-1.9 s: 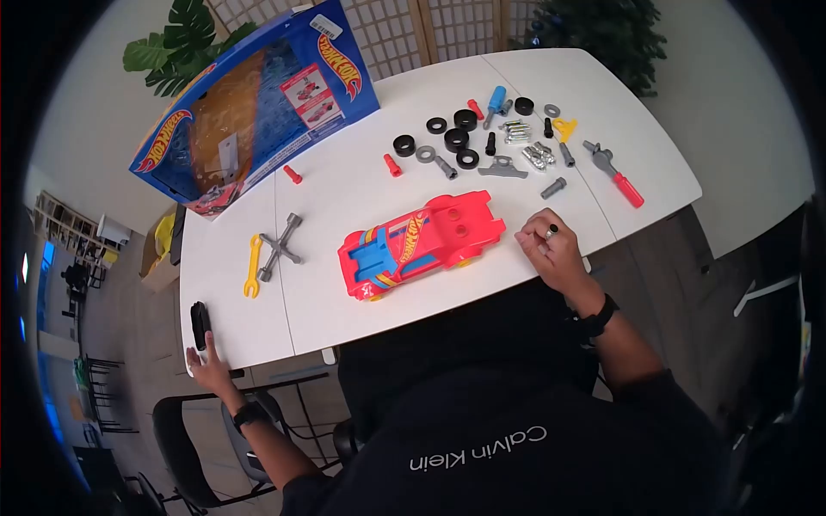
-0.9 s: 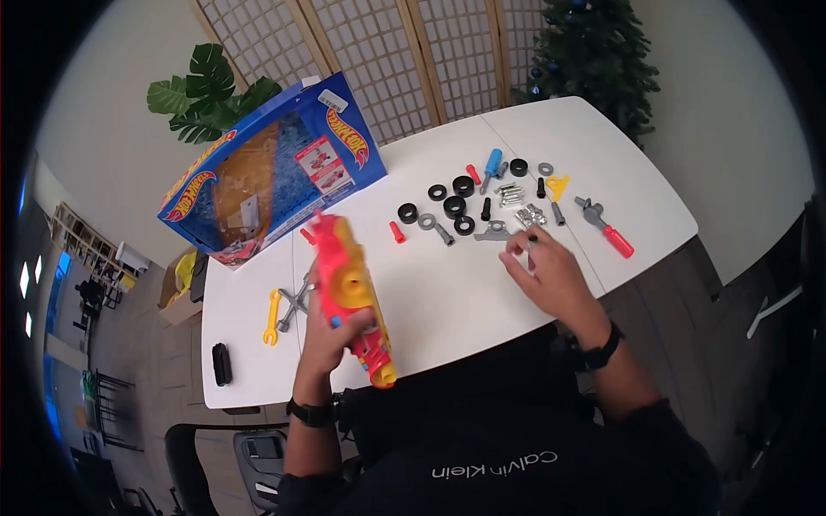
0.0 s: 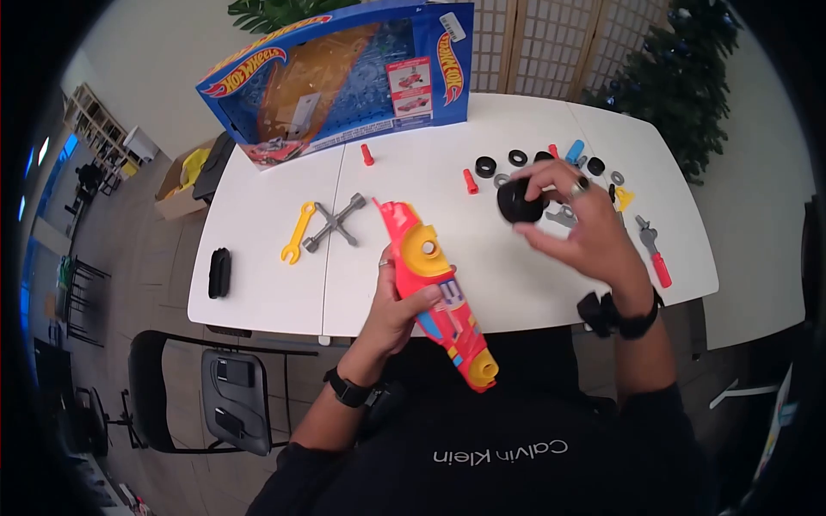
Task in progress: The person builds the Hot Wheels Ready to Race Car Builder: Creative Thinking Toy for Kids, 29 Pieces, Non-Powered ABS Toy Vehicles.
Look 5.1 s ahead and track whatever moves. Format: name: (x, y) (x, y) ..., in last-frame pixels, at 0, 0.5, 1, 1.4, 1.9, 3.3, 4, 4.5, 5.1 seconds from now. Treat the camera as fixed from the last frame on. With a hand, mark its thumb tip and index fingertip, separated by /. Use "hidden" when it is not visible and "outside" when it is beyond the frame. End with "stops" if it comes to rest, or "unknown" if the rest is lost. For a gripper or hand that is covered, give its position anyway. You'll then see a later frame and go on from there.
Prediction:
red and yellow toy car body: (436, 292) (455, 326) (457, 329) (457, 325) (465, 324) (457, 331) (473, 335) (460, 332) (464, 330)
large black tire: (520, 201) (477, 295) (482, 298) (459, 282) (464, 286) (470, 295) (487, 295) (466, 292) (466, 289)
black wheel rim ring: (545, 199) (545, 199) (545, 199) (544, 200) (534, 185) (475, 294) (489, 296) (465, 293) (466, 289)
left hand: (437, 287)/(415, 235) (449, 295)/(450, 250) (465, 299)/(458, 255) (447, 280)/(465, 257) (452, 291)/(453, 253) (462, 292)/(464, 256) (491, 310)/(473, 259) (461, 282)/(465, 264) (449, 278)/(460, 265)
right hand: (519, 227)/(529, 192) (475, 300)/(494, 269) (495, 280)/(510, 289) (550, 208)/(557, 202) (532, 200)/(534, 171) (473, 269)/(494, 277) (490, 268)/(507, 278) (535, 230)/(544, 234) (570, 191)/(572, 184)

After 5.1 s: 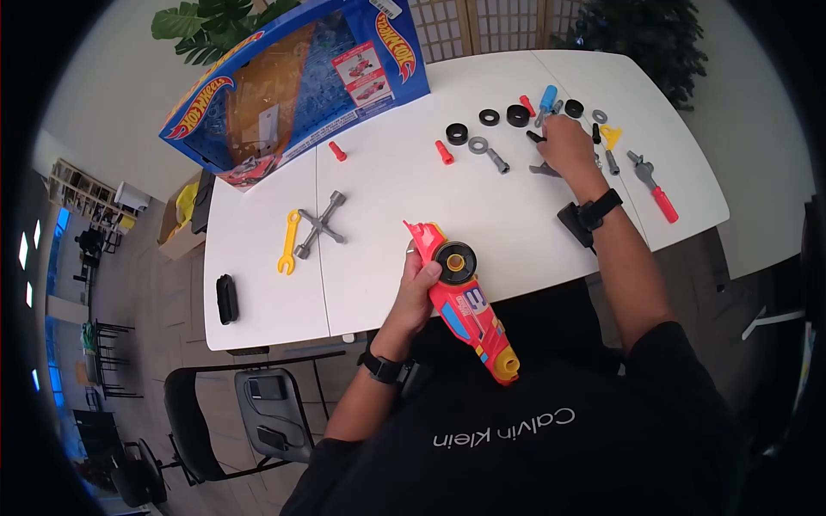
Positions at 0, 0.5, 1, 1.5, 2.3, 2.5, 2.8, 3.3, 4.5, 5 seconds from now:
red and yellow toy car body: (465, 303) (474, 295) (474, 296) (475, 294) (476, 296) (475, 297) (472, 300) (471, 301) (449, 299) (424, 272)
large black tire: (454, 262) (466, 252) (467, 255) (468, 249) (469, 253) (469, 252) (463, 253) (458, 252) (396, 291) hidden
black wheel rim ring: (456, 262) (466, 251) (467, 249) (469, 248) (471, 252) (471, 251) hidden hidden (384, 292) hidden
black toy bolt: (534, 137) (477, 248) (462, 254) (470, 246) (472, 252) (474, 251) hidden hidden (379, 292) hidden
left hand: (430, 256)/(445, 239) (447, 248)/(440, 231) (443, 244)/(441, 230) (445, 243)/(437, 228) (451, 246)/(444, 230) (453, 244)/(446, 230) (440, 242)/(453, 231) (437, 245)/(453, 232) (372, 301)/(401, 199) (348, 237)/(379, 208)
right hand: (548, 139)/(549, 131) (503, 245)/(509, 234) (466, 246)/(472, 242) (478, 264)/(499, 241) (488, 249)/(488, 239) (492, 254)/(491, 242) (486, 255)/(493, 244) (499, 256)/(494, 242) (491, 275)/(475, 242) (472, 304)/(483, 262)

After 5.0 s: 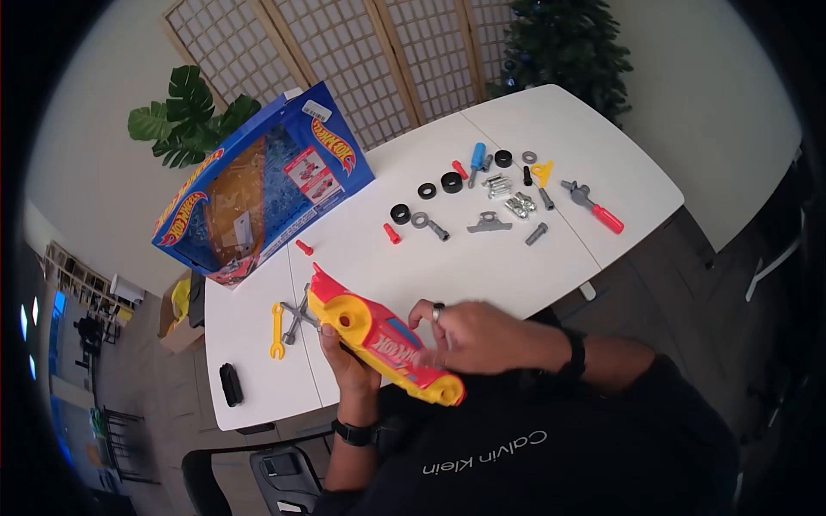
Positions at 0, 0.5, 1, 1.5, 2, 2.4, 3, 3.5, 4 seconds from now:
red and yellow toy car body: (383, 342) (390, 369) (408, 349) (411, 363) (398, 365) stops
large black tire: (452, 182) (449, 182) (369, 309) (385, 333) (385, 338) (385, 330) (375, 327) (379, 329) (385, 329)
black wheel rim ring: (427, 191) (427, 191) (427, 191) (427, 191) (425, 190) (364, 258) (374, 325) (380, 329) (386, 329)
black toy bolt: (527, 175) (527, 175) (527, 175) (527, 175) (527, 175) (527, 175) (527, 175) (524, 168) (521, 160)
left hand: (316, 323)/(339, 295) (328, 338)/(365, 310) (346, 317)/(381, 300) (370, 347)/(364, 312) (359, 354)/(367, 312) (357, 349)/(367, 312) (369, 341)/(364, 310) (361, 348)/(365, 311) (367, 346)/(366, 310)
right hand: (411, 361)/(423, 325) (458, 182)/(450, 171) (385, 327)/(360, 286) (393, 359)/(380, 318) (431, 196)/(414, 180) (372, 273)/(347, 243) (394, 342)/(365, 316) (506, 170)/(522, 162) (526, 164)/(531, 154)

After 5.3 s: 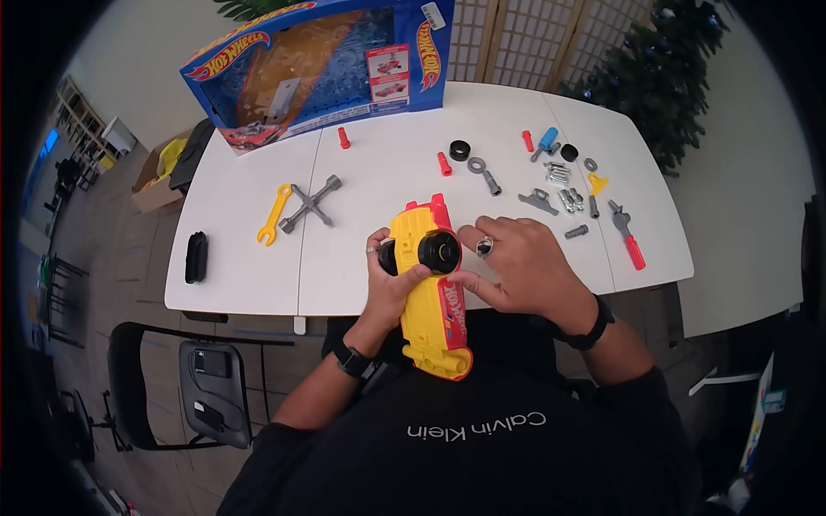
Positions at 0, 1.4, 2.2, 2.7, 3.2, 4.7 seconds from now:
red and yellow toy car body: (430, 292) (408, 254) (447, 247) (458, 272) (433, 255) (435, 253)
large black tire: (388, 257) (354, 256) hidden hidden hidden hidden
large black tire: (439, 252) (399, 231) (417, 288) hidden hidden hidden
black wheel rim ring: (443, 252) (407, 230) hidden hidden hidden hidden
black toy bolt: (445, 252) (404, 228) hidden hidden hidden hidden
small black tire: (460, 150) (460, 150) (460, 150) (460, 150) (460, 150) (475, 260)
left hand: (427, 263)/(392, 227) (408, 258)/(335, 214) (413, 291)/(372, 204) (456, 304)/(475, 239) (428, 275)/(441, 232) (445, 286)/(431, 228)
right hand: (457, 270)/(466, 239) (447, 314)/(461, 252) (500, 270)/(495, 236) (481, 296)/(474, 249) (469, 155)/(467, 135) (472, 164)/(467, 147)

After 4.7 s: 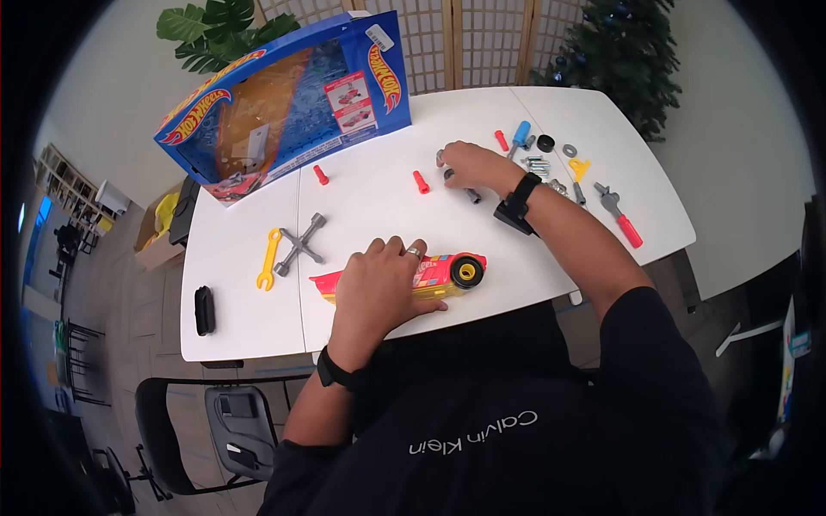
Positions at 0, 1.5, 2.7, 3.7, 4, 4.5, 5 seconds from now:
gray wheel rim ring: (449, 174) (470, 269) stops
left hand: (435, 304)/(412, 251) (455, 289)/(415, 249) stops
right hand: (447, 177)/(439, 161) (477, 299)/(461, 262) (470, 330)/(456, 273) (477, 299)/(493, 280) (475, 287)/(484, 279) (495, 196)/(504, 188) (482, 192)/(483, 179)

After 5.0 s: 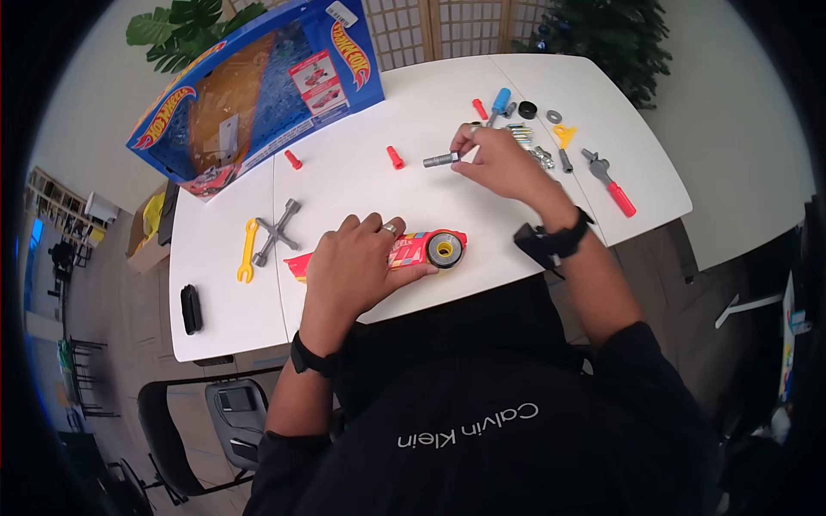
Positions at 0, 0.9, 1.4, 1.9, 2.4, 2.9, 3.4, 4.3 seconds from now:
gray toy bolt: (441, 160) (448, 249) stops
right hand: (457, 163)/(457, 149) (471, 238)/(479, 226) (450, 255)/(450, 235) (449, 241)/(457, 227) (456, 255)/(454, 251) (450, 259)/(448, 244) (452, 256)/(458, 242) (536, 114)/(528, 104)

